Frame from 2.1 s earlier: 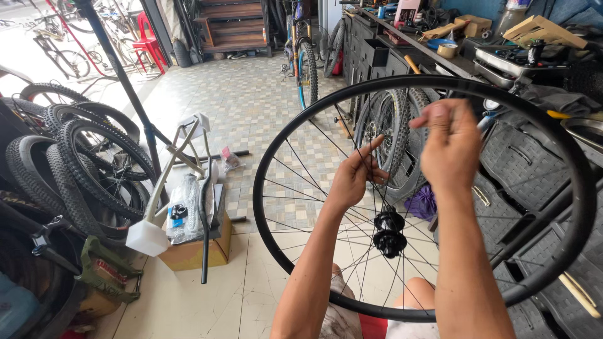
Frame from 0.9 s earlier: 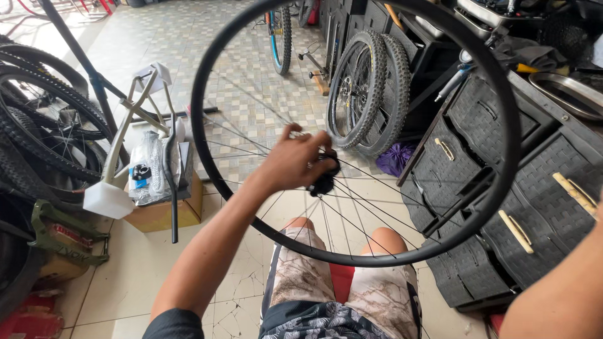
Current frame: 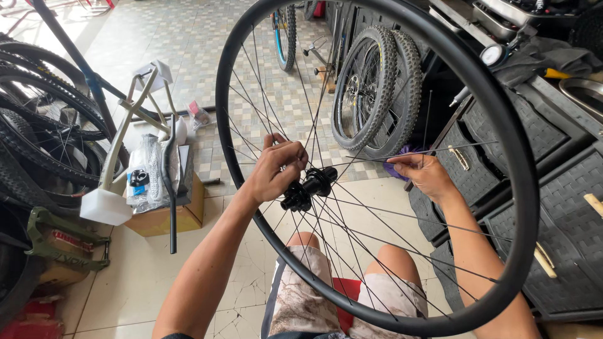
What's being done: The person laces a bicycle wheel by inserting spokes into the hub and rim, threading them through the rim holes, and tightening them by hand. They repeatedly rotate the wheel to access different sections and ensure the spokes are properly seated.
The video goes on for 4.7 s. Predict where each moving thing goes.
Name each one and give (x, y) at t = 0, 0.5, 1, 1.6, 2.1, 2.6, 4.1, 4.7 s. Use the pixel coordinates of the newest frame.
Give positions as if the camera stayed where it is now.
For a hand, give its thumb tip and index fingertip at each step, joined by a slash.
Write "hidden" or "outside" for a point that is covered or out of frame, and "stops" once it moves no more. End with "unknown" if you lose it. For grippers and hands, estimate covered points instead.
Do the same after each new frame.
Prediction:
black bicycle wheel with hub and spokes: (363, 165) (371, 167) (379, 168) (379, 165) (312, 143) (301, 139) (336, 145) (378, 169)
thin black wheel spoke: (367, 161) (363, 173) (357, 176) (354, 175) (349, 182) (342, 192) (387, 143) (465, 148)
thin black spare spoke: (426, 130) (412, 118) (420, 108) (418, 110) hidden hidden (465, 90) (586, 151)
left hand: (296, 167)/(297, 166) (307, 168)/(305, 166) (315, 171)/(312, 169) (330, 198)/(323, 170) (339, 179)/(312, 156) (341, 165)/(320, 150) (360, 180)/(362, 168) (550, 66)/(501, 55)
right hand: (394, 167)/(389, 162) (383, 170)/(379, 166) (370, 173)/(366, 169) (356, 184)/(350, 164) (522, 197)/(526, 206) (343, 212)/(345, 206) (406, 118)/(399, 105) (474, 160)/(456, 153)

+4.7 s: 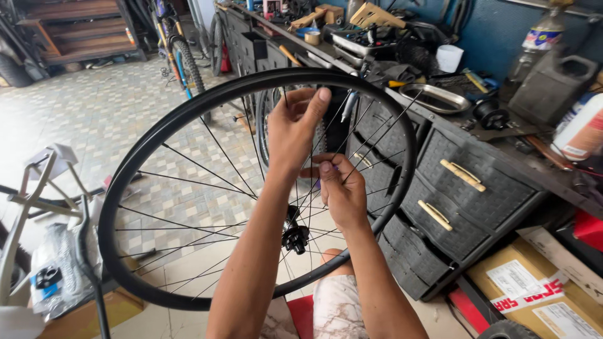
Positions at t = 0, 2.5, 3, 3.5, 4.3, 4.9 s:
black bicycle wheel with hub and spokes: (259, 188) hidden hidden (273, 172) (262, 198) (266, 199)
thin black spare spoke: (381, 137) hidden hidden hidden hidden (284, 120)
right hand: (324, 162)/(314, 160) (533, 171)/(530, 160) (532, 158)/(533, 155) (544, 153)/(548, 151) (223, 93)/(224, 83) (251, 111)/(246, 103)

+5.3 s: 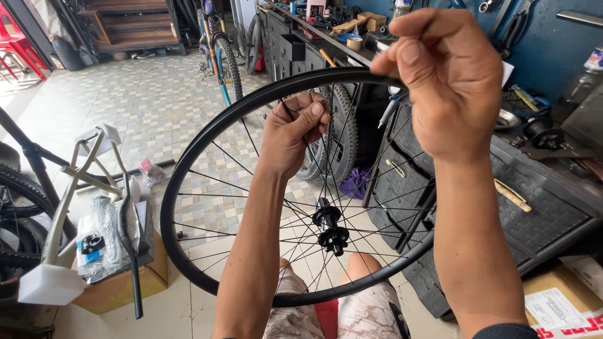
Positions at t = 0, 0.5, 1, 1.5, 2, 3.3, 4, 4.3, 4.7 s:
thin black spare spoke: (419, 33) (385, 48) (370, 43) (362, 41) (361, 40) (356, 48) (338, 41) (333, 39) (330, 42)
left hand: (318, 105)/(320, 104) (320, 107)/(322, 104) (318, 107)/(323, 105) (320, 109)/(324, 106) (318, 109)/(323, 107) (319, 109)/(322, 106) (329, 100)/(337, 102) (331, 101)/(339, 103) (340, 97)/(340, 102)
right hand: (405, 40)/(396, 37) (382, 46)/(378, 44) (361, 50)/(352, 49) (355, 46)/(355, 46) (352, 45)/(357, 41) (373, 24)/(380, 24) unknown

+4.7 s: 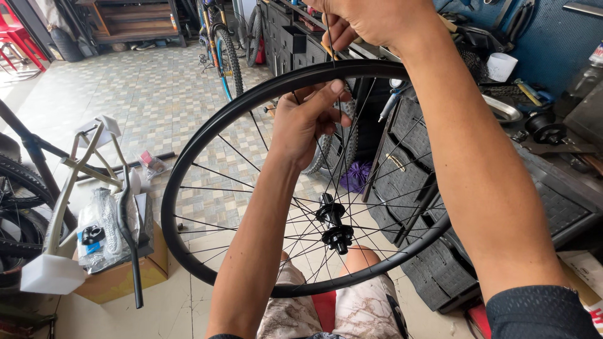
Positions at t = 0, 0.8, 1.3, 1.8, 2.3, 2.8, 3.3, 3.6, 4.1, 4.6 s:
black bicycle wheel with hub and spokes: (322, 181) (322, 181) (315, 174) (313, 166) (332, 165) (330, 165) (306, 168) (311, 170) (314, 174) (315, 174)
thin black spare spoke: (329, 28) hidden hidden hidden (383, 122) (386, 114) (416, 111) (415, 114) (401, 114) (402, 122)
left hand: (338, 85)/(339, 91) (335, 83)/(335, 88) (335, 81)/(322, 85) (325, 75)/(316, 77) (348, 76)/(339, 80) (349, 75)/(333, 84) (337, 75)/(327, 80) (331, 76)/(340, 77) (332, 77)/(325, 84) (332, 77)/(333, 81)

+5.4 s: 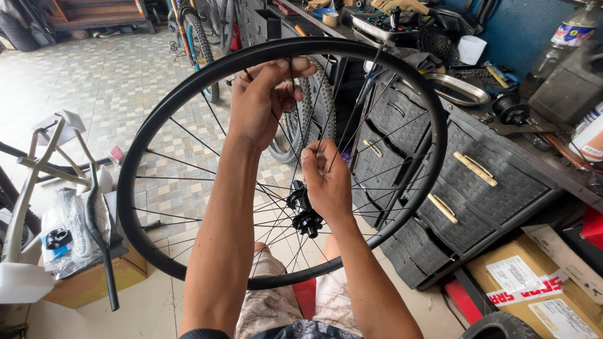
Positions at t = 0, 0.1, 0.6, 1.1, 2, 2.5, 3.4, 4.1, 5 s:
black bicycle wheel with hub and spokes: (283, 164) (283, 163) (283, 162) (282, 162) (282, 166) (281, 164) (279, 160) (295, 146) hidden
thin black spare spoke: (357, 105) (359, 102) (357, 104) (359, 101) (362, 105) (383, 111) (394, 125) hidden hidden
left hand: (284, 64)/(294, 64) (284, 65)/(290, 62) (289, 61)/(291, 63) (292, 63)/(286, 66) (284, 59)/(291, 62) (287, 60)/(287, 61) (283, 91)/(247, 66) (342, 45)/(327, 52) unknown
right hand: (304, 152)/(305, 156) (305, 151)/(306, 156) (304, 150)/(307, 154) (306, 148)/(307, 154) (306, 147)/(305, 152) (310, 145)/(308, 147) (314, 144)/(311, 147) (392, 135)/(391, 130) (550, 173)/(545, 166)

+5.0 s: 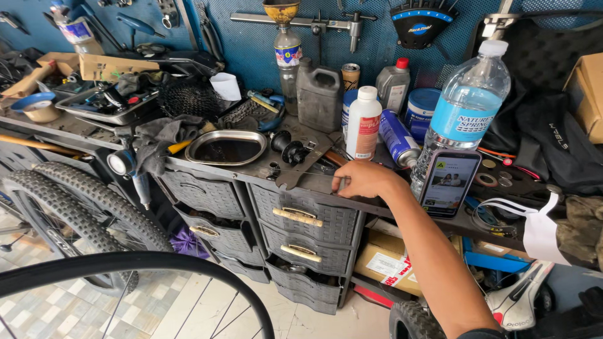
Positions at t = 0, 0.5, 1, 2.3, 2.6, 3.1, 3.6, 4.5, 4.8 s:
right hand: (342, 196)/(336, 189) (331, 192)/(328, 189) (322, 164)/(319, 160) unknown

